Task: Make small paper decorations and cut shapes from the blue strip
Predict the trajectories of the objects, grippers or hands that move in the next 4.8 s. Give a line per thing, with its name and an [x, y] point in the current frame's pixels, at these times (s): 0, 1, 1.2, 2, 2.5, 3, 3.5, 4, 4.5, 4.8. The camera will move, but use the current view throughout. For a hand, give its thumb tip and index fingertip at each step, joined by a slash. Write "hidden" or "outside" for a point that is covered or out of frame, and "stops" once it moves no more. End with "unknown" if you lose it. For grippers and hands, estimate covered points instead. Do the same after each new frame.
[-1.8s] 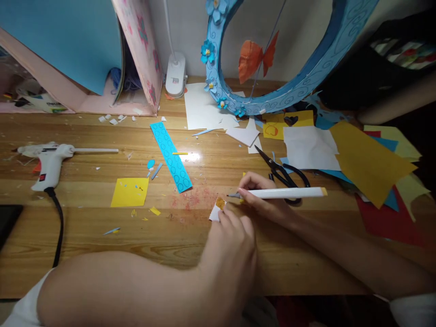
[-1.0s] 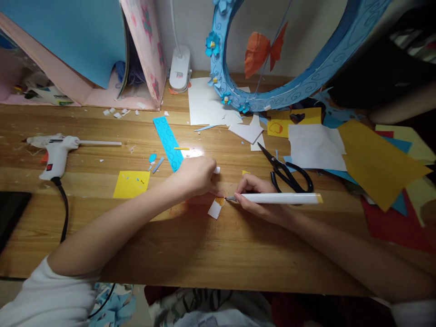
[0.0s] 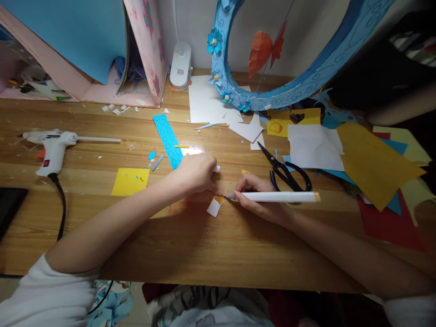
white marker with orange end: [274, 196] [245, 237] [260, 216] [256, 198] [256, 201] [255, 212] [258, 214] [258, 208] [259, 203] [259, 203]
small white paper piece colored orange: [215, 205] [213, 193] [213, 193] [215, 192] [215, 194] [216, 191] stops
left hand: [221, 192]/[209, 178] [219, 182]/[205, 175] [213, 184]/[202, 177] [212, 201]/[208, 183] stops
right hand: [234, 195]/[241, 197] [228, 228]/[221, 229] [236, 203]/[233, 201] [227, 197]/[225, 194] [227, 196]/[224, 191] [229, 201]/[222, 198] [229, 202]/[223, 197] [230, 199]/[225, 195] stops

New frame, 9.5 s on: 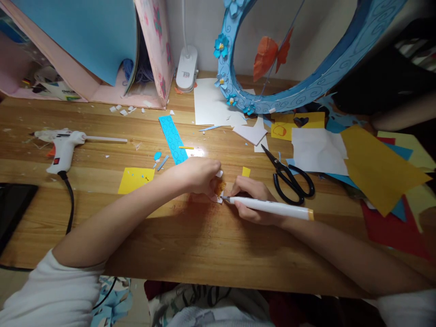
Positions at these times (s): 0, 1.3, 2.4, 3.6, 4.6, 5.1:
white marker with orange end: [268, 206] [272, 200] [270, 206] [271, 206] [273, 198] [273, 196]
right hand: [237, 202]/[237, 202] [239, 197]/[243, 199] [237, 204]/[237, 204] [238, 203]/[238, 203] [238, 194]/[242, 194] [239, 189]/[243, 191]

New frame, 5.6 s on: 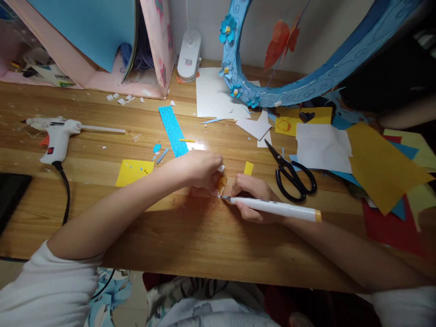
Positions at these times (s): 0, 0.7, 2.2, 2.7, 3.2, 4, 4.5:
white marker with orange end: [272, 207] [272, 204] [271, 209] [273, 208] [281, 211] [291, 213] [293, 210]
white marker cap: [221, 168] [221, 168] [221, 168] [221, 168] [215, 166] [214, 157] [214, 152]
small white paper piece colored orange: [221, 185] [222, 188] [222, 186] [221, 186] [218, 189] [217, 192] [217, 198]
left hand: [219, 191]/[212, 178] [220, 193]/[213, 177] [217, 194]/[213, 176] [217, 194]/[213, 177] [214, 183]/[206, 177] [223, 181]/[222, 178] [216, 176]/[208, 180]
right hand: [238, 203]/[237, 202] [239, 197]/[238, 198] [239, 204]/[237, 203] [238, 203]/[238, 203] [244, 199]/[239, 196] [250, 197]/[248, 194] [253, 195]/[250, 193]

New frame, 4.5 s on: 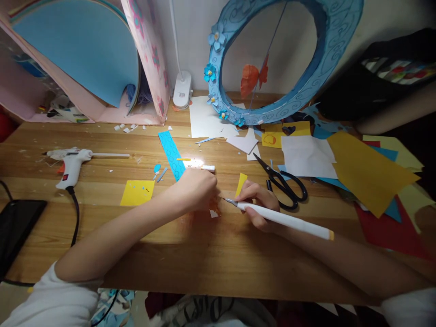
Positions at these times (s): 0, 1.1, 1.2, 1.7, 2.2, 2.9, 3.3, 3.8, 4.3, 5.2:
white marker with orange end: [278, 217] [256, 193] [258, 192] [257, 188] [257, 189] [259, 188] [261, 187] [261, 187] [265, 187] [257, 189]
small white paper piece colored orange: [214, 211] [213, 185] stops
left hand: [212, 190]/[205, 194] [224, 220]/[218, 198] [228, 221]/[219, 194] [235, 227]/[217, 197] [234, 227]/[224, 196] [234, 227]/[217, 191] stops
right hand: [244, 206]/[240, 204] [230, 188]/[229, 182] [231, 187]/[230, 183] [231, 189]/[228, 188] [232, 191]/[229, 189] [233, 191]/[234, 190] [232, 190]/[237, 189] [232, 189]/[235, 189] [233, 187]/[238, 188] [230, 190]/[230, 189]

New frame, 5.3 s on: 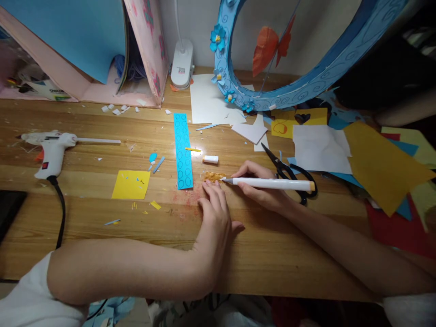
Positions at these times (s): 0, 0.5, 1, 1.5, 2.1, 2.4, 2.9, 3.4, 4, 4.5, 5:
left hand: [236, 221]/[221, 185] [235, 221]/[223, 186] [235, 222]/[222, 186] [236, 223]/[222, 186] [236, 222]/[219, 184] [236, 221]/[220, 184] [236, 222]/[222, 187] [235, 221]/[223, 187] [236, 222]/[220, 186] [234, 216]/[217, 186] [209, 160]/[207, 159]
right hand: [237, 183]/[238, 182] [237, 184]/[239, 182] [235, 184]/[236, 182] [236, 184]/[236, 181] [236, 182]/[238, 181] [240, 179]/[243, 179] [237, 181]/[238, 180] [236, 180]/[238, 179] [237, 180]/[240, 180] [240, 177]/[241, 178] [241, 172]/[238, 166]

